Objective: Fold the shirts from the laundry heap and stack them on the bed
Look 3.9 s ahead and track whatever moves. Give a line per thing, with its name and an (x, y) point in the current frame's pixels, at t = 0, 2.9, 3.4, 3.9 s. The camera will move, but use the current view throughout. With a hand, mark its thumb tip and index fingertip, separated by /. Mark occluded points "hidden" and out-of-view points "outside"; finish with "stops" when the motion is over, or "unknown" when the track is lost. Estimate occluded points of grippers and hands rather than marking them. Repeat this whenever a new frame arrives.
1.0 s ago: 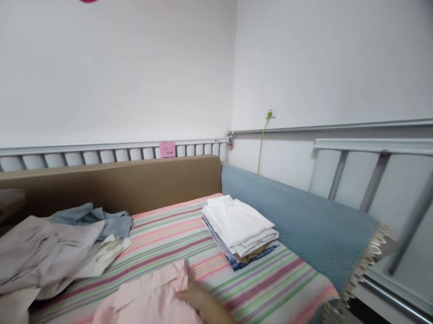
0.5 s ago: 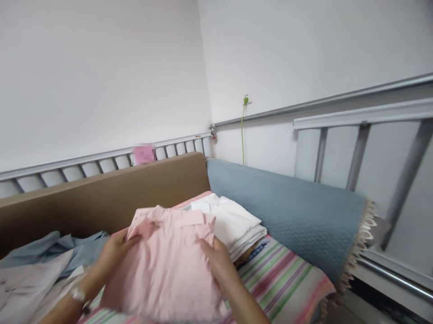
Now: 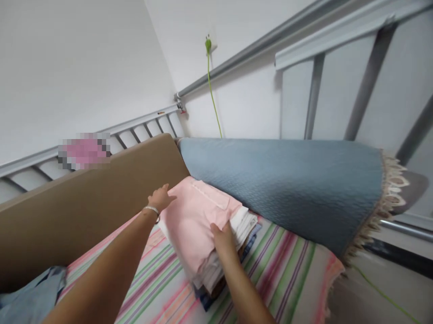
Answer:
folded pink shirt: (198, 219) hidden (184, 253) (184, 253)

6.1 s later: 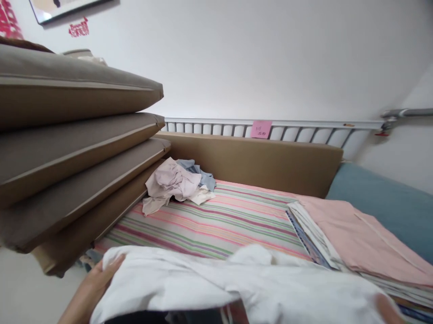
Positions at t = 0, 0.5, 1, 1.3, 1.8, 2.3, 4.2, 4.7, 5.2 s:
white shirt with ties: (237, 286) (261, 223) (235, 246) (229, 247) (226, 256) (224, 261) (220, 237) (225, 236) (225, 236)
left hand: (128, 256)/(128, 252) (174, 180)/(175, 181) (172, 232)/(172, 232) (166, 252)/(163, 247) (156, 260)/(155, 250) (164, 250)/(166, 239) (170, 217)/(168, 216) (193, 219)/(196, 218) (191, 211)/(190, 205)

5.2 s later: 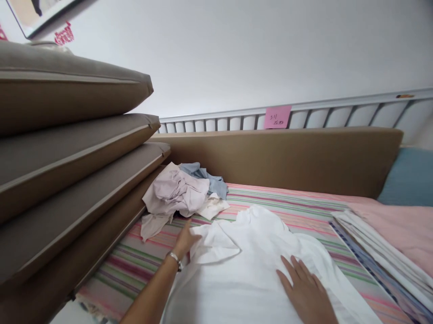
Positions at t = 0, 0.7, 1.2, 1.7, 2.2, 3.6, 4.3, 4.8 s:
white shirt with ties: (250, 270) (249, 277) (247, 279) (248, 276) (243, 290) (245, 294) stops
left hand: (200, 235)/(197, 224) (169, 253)/(169, 256) (161, 267)/(161, 264) (185, 258)/(182, 266) (191, 259)/(186, 254) (191, 260)/(186, 245) (185, 233)/(184, 227) (217, 247)/(216, 237)

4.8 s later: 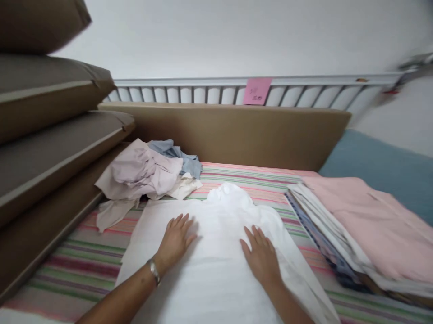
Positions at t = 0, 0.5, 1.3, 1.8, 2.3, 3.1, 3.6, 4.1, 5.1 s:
white shirt with ties: (216, 261) (216, 261) (216, 261) (214, 268) (216, 275) (210, 250) (216, 254) (220, 255) (214, 262)
left hand: (185, 228)/(186, 217) (173, 244)/(171, 228) outside/(100, 322) outside outside (127, 289)/(134, 283) outside/(98, 310) (116, 319)/outside outside/(95, 317)
right hand: (242, 242)/(245, 229) (242, 240)/(245, 227) outside unknown

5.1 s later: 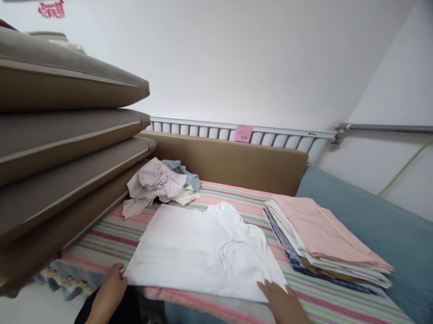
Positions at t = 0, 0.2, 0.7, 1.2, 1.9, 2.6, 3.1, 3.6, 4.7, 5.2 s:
white shirt with ties: (206, 252) (203, 249) (203, 249) (200, 247) (201, 243) (203, 256) (203, 256) (206, 254) hidden (244, 257)
left hand: (129, 273)/(126, 265) (160, 261)/(158, 248) (174, 252)/(173, 239) (170, 254)/(174, 238) (169, 253)/(174, 238) (170, 252)/(172, 239) (171, 252)/(172, 238) (140, 241)/(135, 241) unknown
right hand: (274, 300)/(255, 282) (243, 277)/(237, 259) (231, 260)/(228, 250) (231, 210)/(233, 205) (232, 209)/(233, 211) (246, 251)/(241, 249) (230, 247)/(230, 237) (224, 255)/(225, 244) (226, 250)/(225, 240) (271, 234)/(252, 228)

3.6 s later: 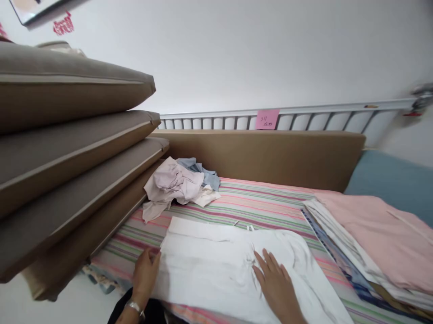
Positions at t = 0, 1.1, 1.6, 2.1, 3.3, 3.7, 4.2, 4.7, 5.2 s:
white shirt with ties: (233, 268) hidden (284, 279) hidden (265, 251) (251, 183) (249, 258) (243, 261) (237, 277)
right hand: (255, 268)/(255, 254) (258, 265)/(256, 251) (323, 251)/(292, 240) unknown

